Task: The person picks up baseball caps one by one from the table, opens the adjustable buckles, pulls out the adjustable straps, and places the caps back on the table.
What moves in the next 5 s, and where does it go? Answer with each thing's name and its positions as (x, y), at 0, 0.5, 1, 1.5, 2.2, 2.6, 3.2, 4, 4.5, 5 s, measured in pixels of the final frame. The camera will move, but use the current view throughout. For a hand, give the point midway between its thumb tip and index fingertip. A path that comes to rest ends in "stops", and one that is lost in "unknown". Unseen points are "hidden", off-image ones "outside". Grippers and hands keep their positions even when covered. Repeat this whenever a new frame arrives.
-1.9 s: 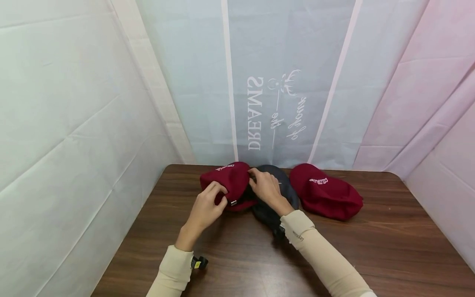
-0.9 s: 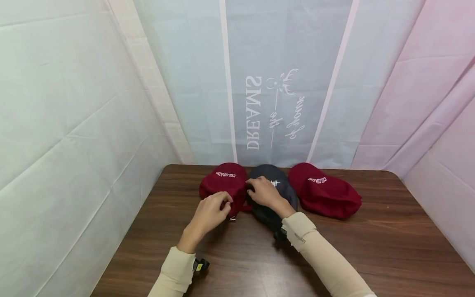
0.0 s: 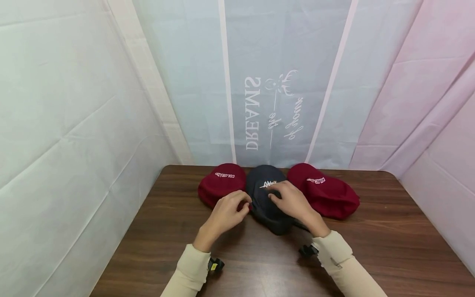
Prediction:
dark gray baseball cap with white logo: (269, 198) (269, 198) (269, 198) (271, 199) (272, 197) (274, 196) (276, 196) (277, 193) (276, 192) (276, 186)
left hand: (253, 206) (263, 209) (272, 219) (268, 220) (268, 207) (267, 199) (264, 195) (267, 201) (266, 199) (267, 194)
right hand: (272, 194) (295, 200) (301, 212) (297, 216) (300, 204) (302, 199) (303, 190) (303, 184) (302, 190) (288, 204)

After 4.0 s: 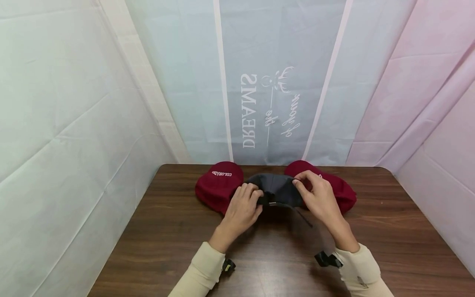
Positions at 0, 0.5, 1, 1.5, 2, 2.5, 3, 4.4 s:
dark gray baseball cap with white logo: (275, 191) (273, 189) (273, 184) (272, 179) (272, 186) (272, 210) (272, 226) (272, 236)
left hand: (264, 199) (263, 197) (264, 192) (262, 188) (261, 183) (263, 187) (272, 195) (270, 195)
right hand: (300, 182) (300, 187) (285, 201) (293, 192) (293, 183) (290, 187) (285, 191) (276, 198)

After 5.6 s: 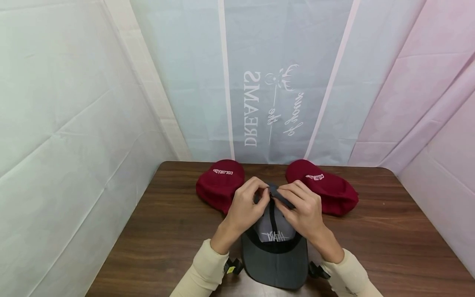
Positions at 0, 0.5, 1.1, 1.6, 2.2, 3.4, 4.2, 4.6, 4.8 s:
right hand: (279, 196) (282, 192) (285, 190) (284, 192) (283, 197) (287, 188) (279, 190) stops

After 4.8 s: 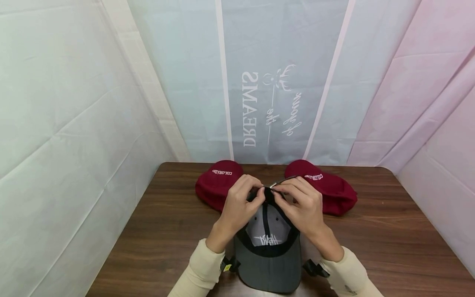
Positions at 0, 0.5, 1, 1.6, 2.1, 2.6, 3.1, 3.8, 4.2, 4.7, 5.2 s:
left hand: (267, 189) (265, 189) (261, 185) (255, 185) (248, 184) (251, 187) (261, 194) (269, 202) (272, 196) (271, 197) (263, 188)
right hand: (278, 191) (278, 191) (283, 190) (286, 189) (289, 188) (291, 187) (291, 186) (290, 188) (288, 188) (288, 191) (285, 194)

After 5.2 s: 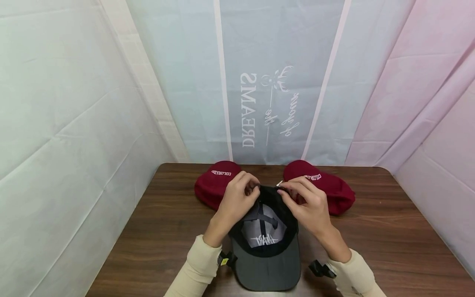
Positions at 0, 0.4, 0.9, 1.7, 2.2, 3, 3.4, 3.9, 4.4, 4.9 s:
dark gray baseball cap with white logo: (265, 236) (261, 231) (254, 224) (247, 216) (252, 207) (258, 183) (260, 175) (262, 171) (264, 176) (264, 184)
left hand: (262, 187) (255, 182) (243, 177) (232, 171) (230, 170) (233, 171) (239, 172) (246, 174) (255, 186) (263, 201)
right hand: (284, 192) (279, 198) (275, 205) (278, 215) (285, 202) (295, 187) (297, 180) (297, 174) (294, 174) (295, 179)

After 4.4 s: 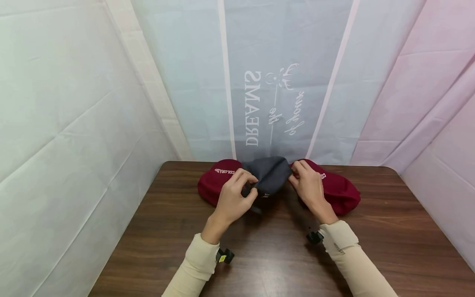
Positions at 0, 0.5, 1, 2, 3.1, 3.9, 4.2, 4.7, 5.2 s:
dark gray baseball cap with white logo: (268, 176) (268, 184) (265, 188) stops
left hand: (259, 187) (266, 202) (273, 213) (275, 207) (304, 197) (318, 189) (319, 189) (326, 192) (327, 195)
right hand: (298, 174) (299, 178) (296, 183) (298, 189) (331, 194) (353, 194) (356, 196) (361, 198) (359, 204)

